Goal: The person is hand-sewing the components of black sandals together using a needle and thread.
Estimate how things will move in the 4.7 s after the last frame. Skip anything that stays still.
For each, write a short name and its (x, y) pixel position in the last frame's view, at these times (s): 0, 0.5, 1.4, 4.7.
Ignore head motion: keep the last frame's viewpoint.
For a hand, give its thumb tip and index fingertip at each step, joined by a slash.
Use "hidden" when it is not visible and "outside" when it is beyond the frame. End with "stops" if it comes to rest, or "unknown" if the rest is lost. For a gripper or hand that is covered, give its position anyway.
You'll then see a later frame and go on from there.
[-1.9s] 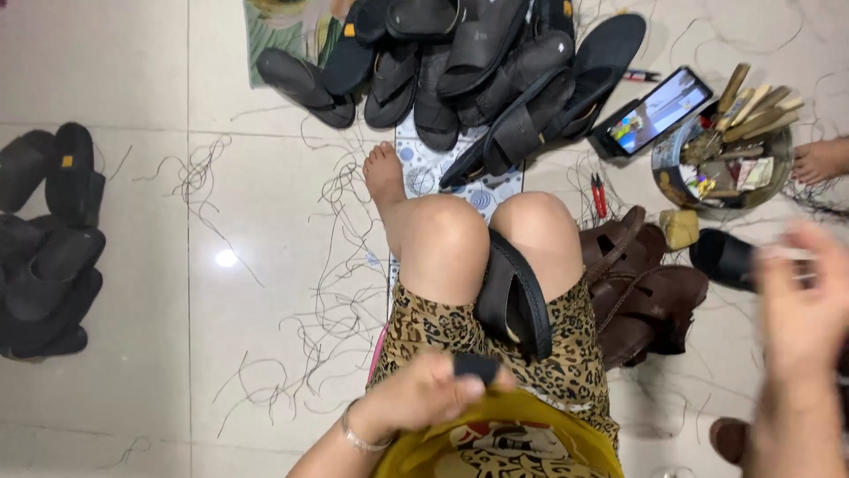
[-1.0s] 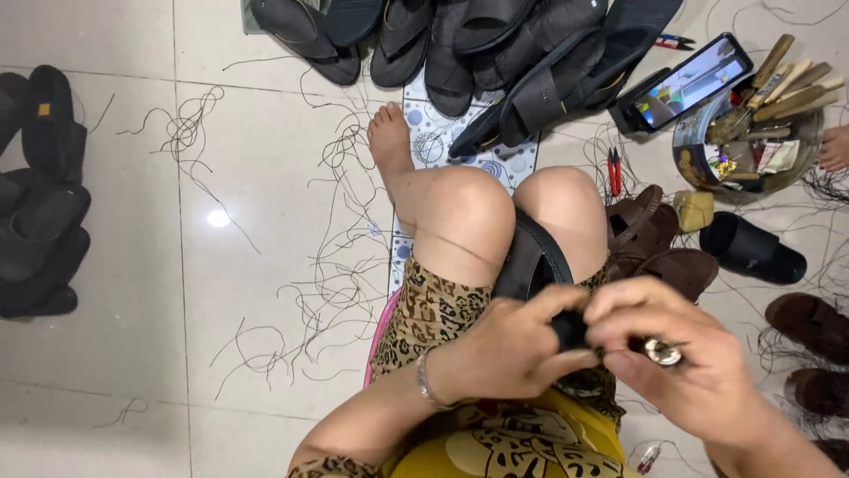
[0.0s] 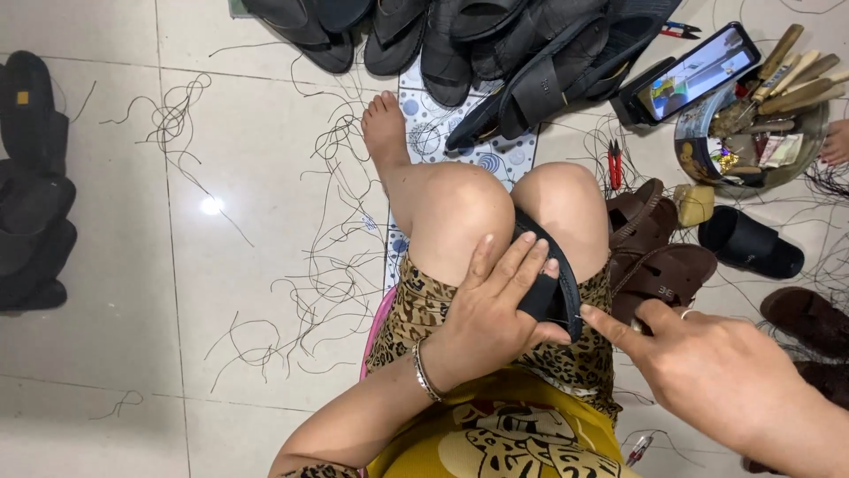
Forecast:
black slide sandal: (547, 272) (544, 271) (545, 301) (545, 301)
sewing awl: (634, 325) (584, 320) (698, 334) hidden
left hand: (573, 344)/(512, 328) (547, 341)/(540, 295) (527, 293)/(527, 279) (436, 295)/(432, 296)
right hand: (666, 352)/(590, 312) (590, 337)/(588, 307) (675, 353)/(657, 314) (662, 294)/(641, 272)

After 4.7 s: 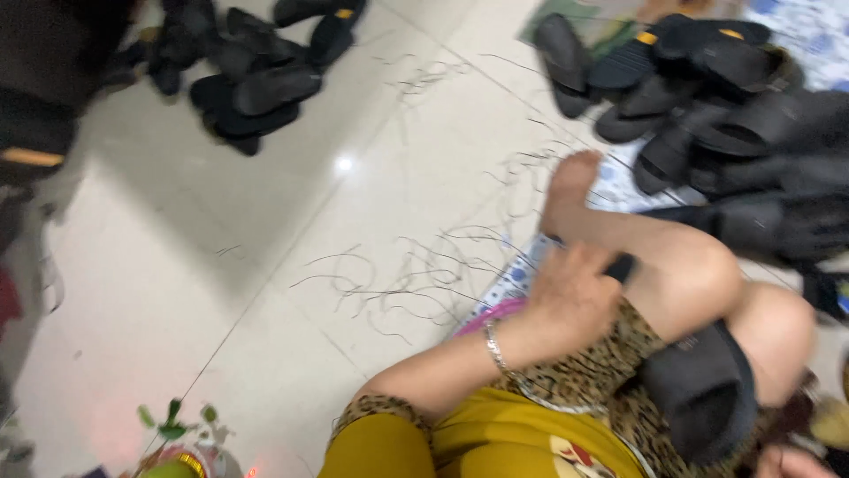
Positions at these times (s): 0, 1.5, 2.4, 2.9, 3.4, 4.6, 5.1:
sewing awl: hidden hidden outside (720, 459) (721, 448) hidden hidden
black sewing thread: hidden hidden (641, 351) (675, 400) hidden hidden hidden
left hand: (623, 306)/(615, 305) (677, 400)/(719, 406) (549, 277)/(568, 269) (659, 343)/(650, 285) (719, 440)/(737, 384) (716, 415)/(675, 410) (720, 405)/(658, 387)

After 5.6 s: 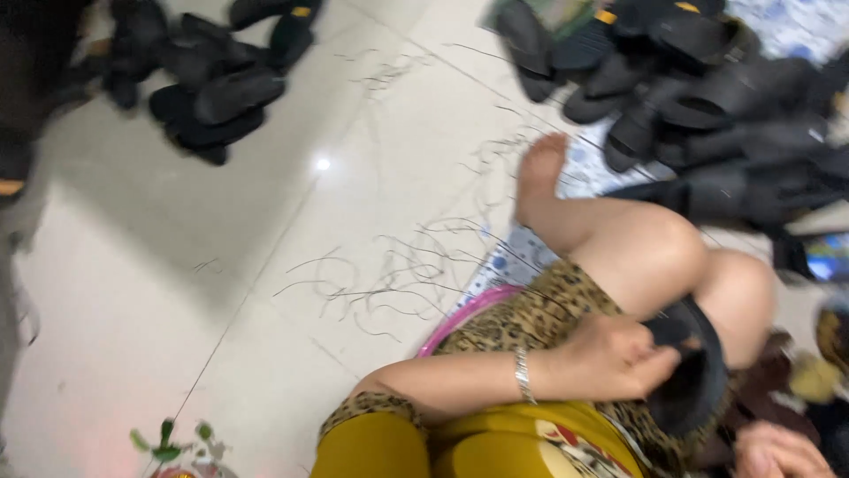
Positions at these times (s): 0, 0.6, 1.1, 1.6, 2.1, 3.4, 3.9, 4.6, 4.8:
black slide sandal: (687, 365) (687, 365) (687, 365) (687, 365) (687, 365) (704, 341) (705, 342) (733, 332) (733, 332)
sewing awl: hidden hidden outside (762, 459) hidden (693, 400) (703, 407) outside outside
black sewing thread: hidden (790, 477) (678, 378) (756, 333) hidden hidden hidden hidden hidden
left hand: (672, 352)/(624, 365) (659, 349)/(666, 345) (650, 371)/(645, 377) (615, 255)/(632, 286) (684, 352)/(678, 342) (708, 414)/(663, 368) (689, 416)/(662, 381) (691, 388)/(652, 392) (689, 382)/(678, 362)

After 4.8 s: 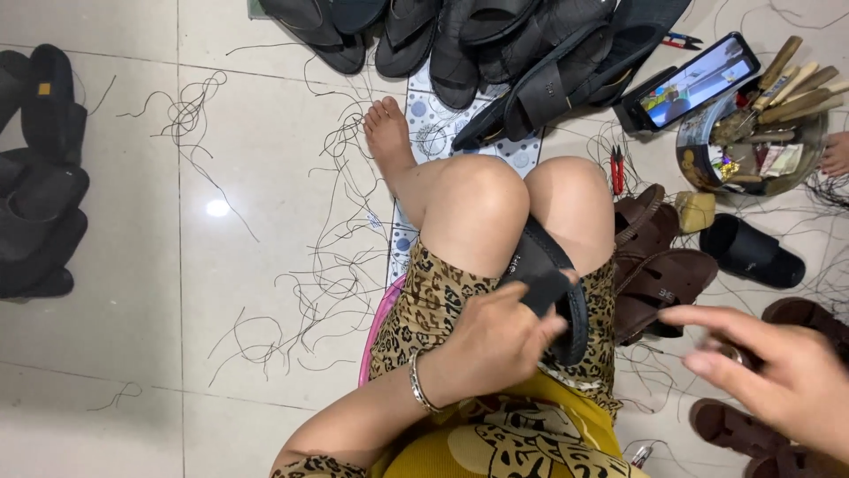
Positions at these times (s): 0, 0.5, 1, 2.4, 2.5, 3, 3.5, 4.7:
black slide sandal: (548, 279) (548, 279) (548, 279) (571, 283) (580, 286) (563, 257) (539, 265) (541, 242)
sewing awl: (723, 349) hidden hidden (663, 351) (700, 357) (647, 358) (649, 357) (567, 318)
black sewing thread: hidden hidden hidden (503, 337) (519, 317) (489, 321) hidden hidden
left hand: (557, 319)/(544, 301) (555, 344)/(541, 351) (503, 359)/(516, 358) (380, 308)/(410, 318) (412, 333)/(438, 345) (351, 327)/(375, 336) (362, 273)/(346, 265) (577, 349)/(551, 297)
right hand: (687, 363)/(662, 321) (595, 368)/(574, 343) unknown

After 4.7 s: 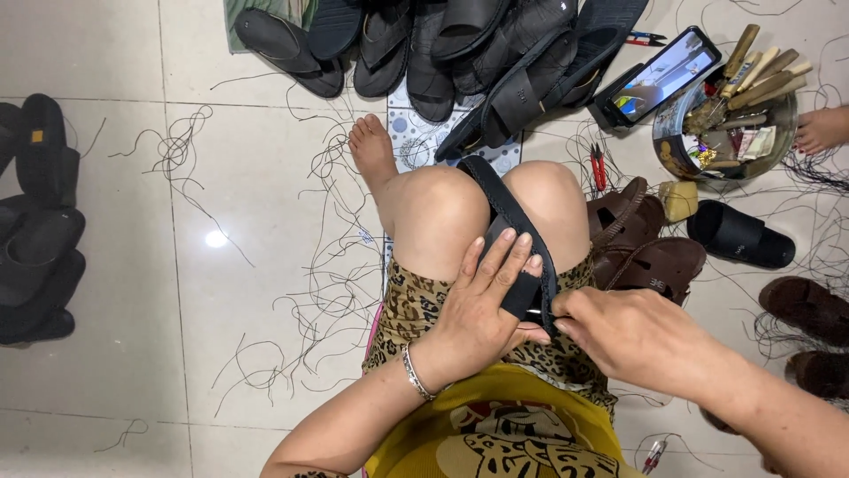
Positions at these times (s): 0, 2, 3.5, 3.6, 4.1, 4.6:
sewing awl: (547, 315) (812, 248) (601, 317) (613, 320) (555, 313) hidden
left hand: (556, 343)/(527, 294) (469, 352)/(482, 351) (505, 328)/(473, 244) (542, 343)/(488, 333) (526, 322)/(508, 287) (522, 322)/(523, 321)
right hand: (567, 327)/(574, 315) (788, 227)/(803, 205) (610, 345)/(561, 308) (618, 346)/(565, 313) (560, 327)/(561, 301) (597, 336)/(563, 303)

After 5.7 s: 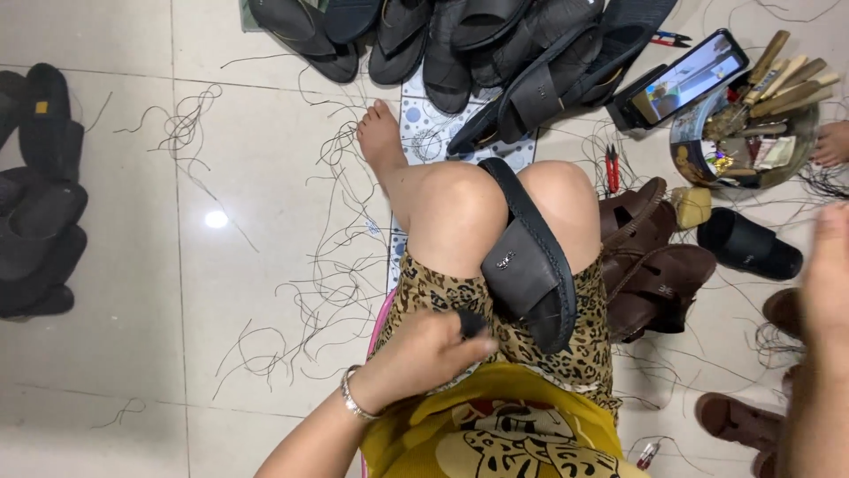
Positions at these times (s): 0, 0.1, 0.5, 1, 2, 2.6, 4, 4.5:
black slide sandal: (529, 259) (529, 259) (529, 259) (529, 259) (527, 241) (530, 257) (530, 257) (513, 257)
sewing awl: hidden hidden (648, 340) (642, 340) (558, 316) (569, 315) hidden (537, 350)
left hand: (495, 339)/(467, 357) (486, 349)/(464, 364) (333, 229)/(355, 257) (550, 369)/(555, 321) (563, 343)/(537, 278) (534, 322)/(540, 314) (417, 312)/(377, 299) (522, 368)/(471, 387)

